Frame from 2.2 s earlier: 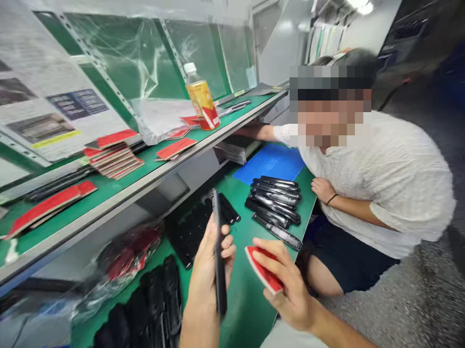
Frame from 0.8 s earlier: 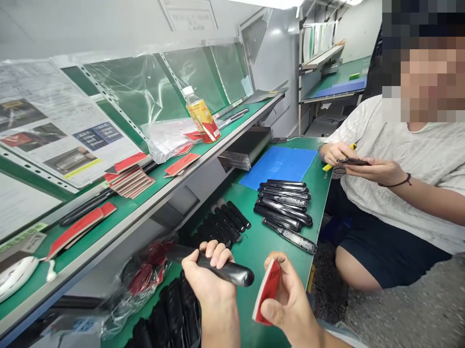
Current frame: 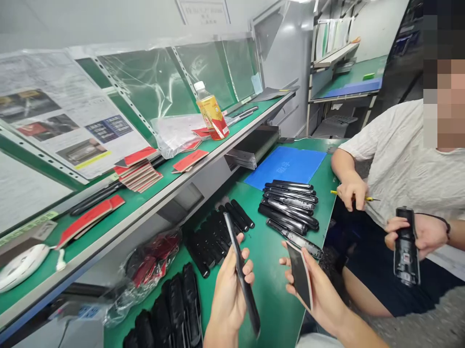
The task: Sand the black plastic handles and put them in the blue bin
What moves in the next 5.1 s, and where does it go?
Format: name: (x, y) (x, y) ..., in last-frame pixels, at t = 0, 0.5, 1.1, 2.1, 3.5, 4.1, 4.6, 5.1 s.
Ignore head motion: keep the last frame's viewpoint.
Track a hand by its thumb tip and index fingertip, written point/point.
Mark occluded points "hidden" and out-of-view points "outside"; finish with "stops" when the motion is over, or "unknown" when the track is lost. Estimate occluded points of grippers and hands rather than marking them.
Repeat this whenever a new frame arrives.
red sanding pad: (299, 275) (262, 334) (294, 259) (238, 339) (307, 276) (332, 263) (280, 254) (305, 247)
black plastic handle: (242, 274) (251, 276) (247, 303) (226, 298) hidden hidden hidden hidden
black plastic handle: (294, 239) (294, 239) (294, 239) (294, 239) (293, 240) (271, 261) (256, 269) (238, 278)
left hand: (240, 250)/(241, 239) (255, 265)/(255, 250) (246, 291)/(256, 277) (216, 268)/(221, 272) (286, 242)/(295, 234) (266, 249)/(266, 247) unknown
right hand: (304, 252)/(288, 248) outside/(249, 341) (299, 252)/(281, 238) outside (304, 282)/(296, 267) (339, 282)/(328, 260) (285, 284)/(272, 266) (320, 235)/(289, 231)

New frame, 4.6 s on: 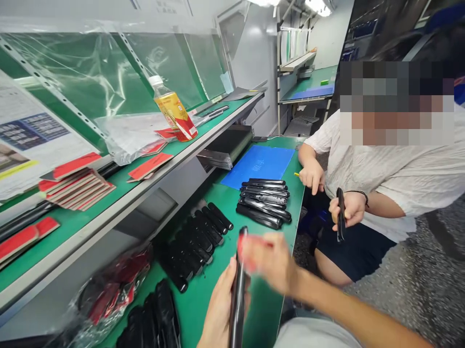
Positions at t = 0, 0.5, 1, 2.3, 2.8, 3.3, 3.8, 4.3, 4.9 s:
red sanding pad: (251, 252) (275, 240) (239, 280) (263, 208) (253, 331) (257, 230) (259, 265) (245, 324) (255, 288)
black plastic handle: (229, 272) (211, 286) (229, 293) hidden (230, 301) (182, 304) (211, 301) (176, 272) (206, 269)
right hand: (257, 281)/(243, 266) (288, 226)/(260, 227) (241, 327)/(221, 308) (264, 220)/(256, 205) outside/(242, 344) (269, 239)/(253, 229) (275, 279)/(251, 256) outside/(235, 319) (276, 306)/(243, 278)

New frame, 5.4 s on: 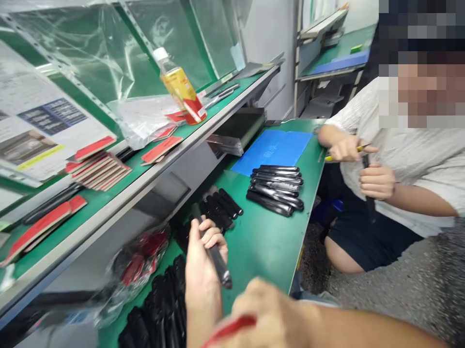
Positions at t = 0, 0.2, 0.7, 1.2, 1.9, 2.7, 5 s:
red sanding pad: (231, 331) (233, 294) (274, 267) (249, 301) (261, 236) (262, 264) (237, 285)
black plastic handle: (212, 246) (200, 248) (186, 250) (196, 253) (207, 244) hidden (214, 258)
left hand: (193, 225)/(195, 224) (191, 226)/(192, 226) (164, 228)/(167, 228) (174, 227)/(179, 216) (196, 220)/(194, 226) unknown
right hand: outside/(228, 334) (221, 317)/(219, 297) (298, 277)/(251, 249) (249, 322)/(241, 258) (256, 232)/(259, 210) (275, 288)/(253, 254) (247, 318)/(224, 299)

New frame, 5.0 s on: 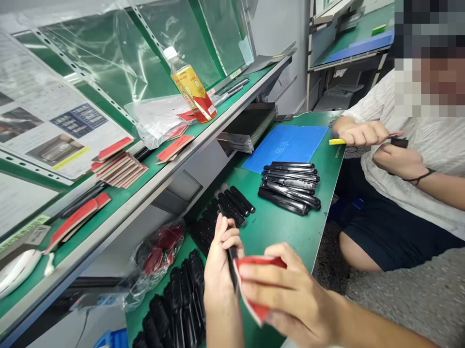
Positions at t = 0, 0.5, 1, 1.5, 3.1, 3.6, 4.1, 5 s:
red sanding pad: (258, 284) (263, 304) (280, 242) (282, 243) (335, 248) (343, 255) (287, 256) (306, 247)
black plastic handle: (230, 253) (235, 258) (243, 268) (245, 281) hidden hidden hidden hidden
black plastic handle: hidden hidden hidden hidden hidden (267, 249) (266, 257) (262, 277)
left hand: (221, 217)/(220, 213) (231, 230)/(224, 221) (247, 250)/(242, 244) (249, 257)/(235, 252) unknown
right hand: (270, 320)/(245, 297) (280, 329)/(251, 307) (280, 247)/(276, 234) (280, 249)/(276, 236) (339, 257)/(328, 241) (348, 256)/(331, 238) (312, 239)/(296, 222) (320, 274)/(299, 239)

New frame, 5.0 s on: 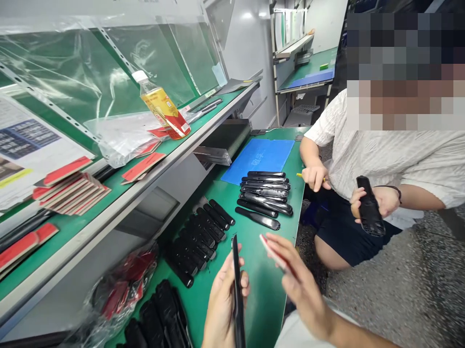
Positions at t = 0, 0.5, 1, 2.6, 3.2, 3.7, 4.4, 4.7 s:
red sanding pad: (273, 253) (269, 205) (260, 310) (264, 237) (281, 273) (275, 289) (266, 255) (266, 269)
black plastic handle: (238, 292) (259, 310) (256, 290) hidden (185, 254) (199, 268) (212, 277) (212, 268)
left hand: (240, 261)/(236, 246) (254, 305)/(260, 276) (233, 288)/(249, 252) unknown
right hand: (285, 277)/(268, 246) (272, 235)/(259, 221) (282, 265)/(266, 260) (274, 252)/(259, 229) (299, 307)/(271, 268) (275, 276)/(261, 259) (255, 243)/(261, 242) (263, 276)/(265, 263)

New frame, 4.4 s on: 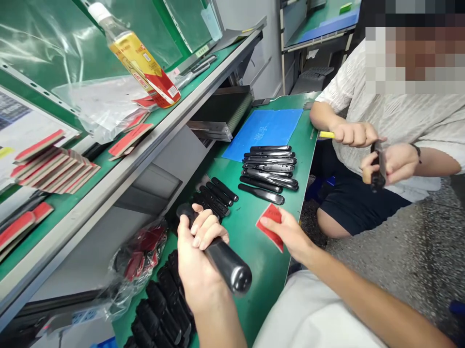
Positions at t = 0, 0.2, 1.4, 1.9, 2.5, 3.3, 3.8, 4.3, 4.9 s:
red sanding pad: (271, 226) (271, 240) (276, 231) (291, 254) (250, 318) (288, 227) (282, 223) (284, 224) (274, 231)
black plastic handle: (214, 247) (215, 239) (200, 250) (216, 244) (222, 239) (233, 247) (238, 256) (235, 261) (241, 263)
left hand: (193, 211)/(195, 206) (192, 211)/(196, 207) (180, 214)/(181, 207) (197, 203)/(210, 189) (207, 205)/(216, 191) (242, 242)/(231, 217) (247, 250)/(235, 224) (243, 250)/(236, 227) (254, 254)/(240, 227)
right hand: (259, 215)/(265, 214) (268, 248)/(270, 234) (265, 224)/(274, 221) (295, 255)/(269, 218) outside/(247, 345) (304, 226)/(274, 205) (298, 249)/(276, 212) (289, 250)/(278, 213) (293, 268)/(266, 220)

